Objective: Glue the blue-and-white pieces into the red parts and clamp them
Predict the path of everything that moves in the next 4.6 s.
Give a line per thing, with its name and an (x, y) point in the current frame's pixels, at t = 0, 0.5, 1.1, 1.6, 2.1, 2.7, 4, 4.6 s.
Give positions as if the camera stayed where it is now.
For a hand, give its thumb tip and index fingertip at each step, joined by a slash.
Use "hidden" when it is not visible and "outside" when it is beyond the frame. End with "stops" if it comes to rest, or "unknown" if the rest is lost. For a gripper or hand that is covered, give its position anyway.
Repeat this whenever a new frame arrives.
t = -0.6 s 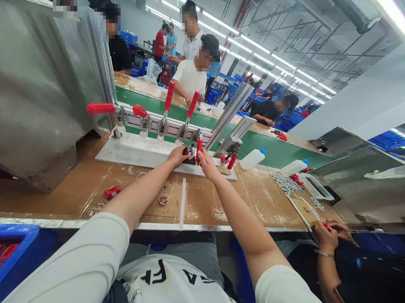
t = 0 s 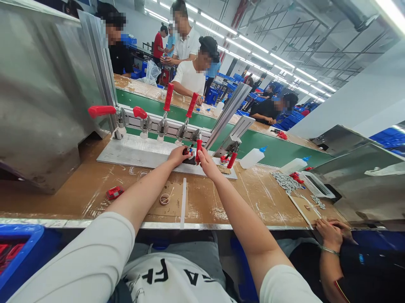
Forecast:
red-handled toggle clamp lever: (199, 150) (204, 143) (202, 144) (201, 144) (204, 144) (203, 148) (199, 150) (197, 151)
right hand: (196, 152)/(195, 148) (208, 138)/(203, 135) (207, 139)/(202, 136) (207, 138)/(203, 134) (212, 133)/(203, 135) (204, 144)/(201, 145) (198, 151)/(197, 151) (193, 156)/(191, 155)

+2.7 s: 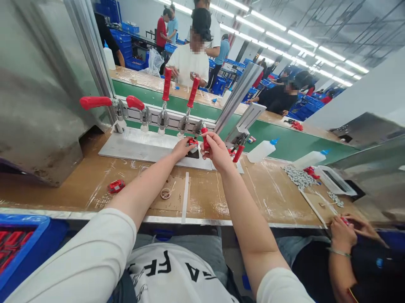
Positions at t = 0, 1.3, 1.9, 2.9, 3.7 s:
red-handled toggle clamp lever: (206, 140) (201, 142) (200, 144) (193, 144) (193, 144)
right hand: (206, 135)/(203, 137) (200, 143)/(199, 143) (195, 149)/(193, 148) (190, 155)/(192, 149) (190, 156)/(190, 149)

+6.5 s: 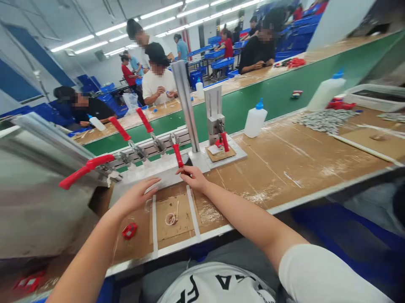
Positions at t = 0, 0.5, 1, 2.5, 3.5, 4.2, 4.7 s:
red toy car body: (130, 231) (133, 229) (130, 233) (145, 201) (166, 182) (170, 189) (176, 191)
red-handled toggle clamp lever: (178, 157) (178, 157) (178, 157) (176, 159) (165, 118) (165, 123) (165, 123)
red-handled press lever: (225, 141) (229, 141) (219, 102) stops
left hand: (160, 188)/(163, 180) (137, 228)/(131, 216) (134, 232)/(131, 222) (151, 202)/(150, 192) (173, 183)/(171, 175) (178, 191)/(175, 181) (179, 195)/(181, 187)
right hand: (180, 176)/(176, 176) (238, 133)/(235, 142) (231, 119)/(224, 120) (182, 161)/(187, 162) (155, 124)/(157, 126) (172, 173)/(180, 177) (170, 217)/(183, 215)

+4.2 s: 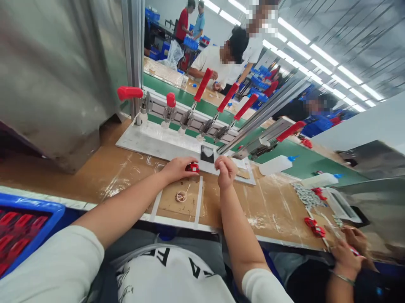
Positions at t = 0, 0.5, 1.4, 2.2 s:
small glue swab: hidden (183, 195) (191, 191) (206, 167)
left hand: (197, 174)/(198, 163) (192, 178)/(196, 171) stops
right hand: (221, 160)/(218, 166) (186, 193)/(195, 197) (192, 187)/(202, 192) (210, 162)/(211, 172)

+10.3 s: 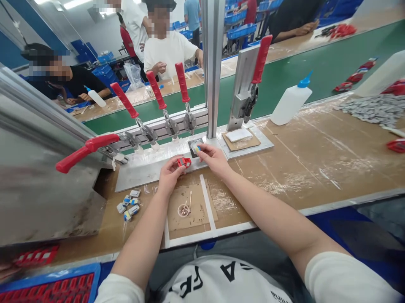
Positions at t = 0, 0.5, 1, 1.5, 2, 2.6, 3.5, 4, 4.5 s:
red toy car body: (184, 162) (178, 175) (178, 176) (176, 171) (191, 155) (193, 150) (192, 143) stops
red-handled toggle clamp lever: (182, 82) (182, 82) (182, 82) (182, 82) (182, 82) (182, 82) (195, 120) (201, 119) (201, 119)
blue-and-white piece: (197, 151) (190, 168) (182, 175) (179, 169) (193, 151) hidden hidden hidden hidden
left hand: (186, 166)/(184, 159) (181, 167)/(183, 174) (177, 169)/(179, 172) (169, 163)/(181, 164) (185, 156)/(188, 149) (198, 154)/(195, 147) (197, 144)/(194, 138) stops
right hand: (196, 152)/(195, 147) (189, 172)/(184, 166) (188, 175)/(177, 172) (183, 173)/(177, 167) (189, 159)/(189, 148) (201, 138)/(202, 137) (185, 134)/(189, 120) (197, 155)/(203, 151) (197, 154)/(201, 148)

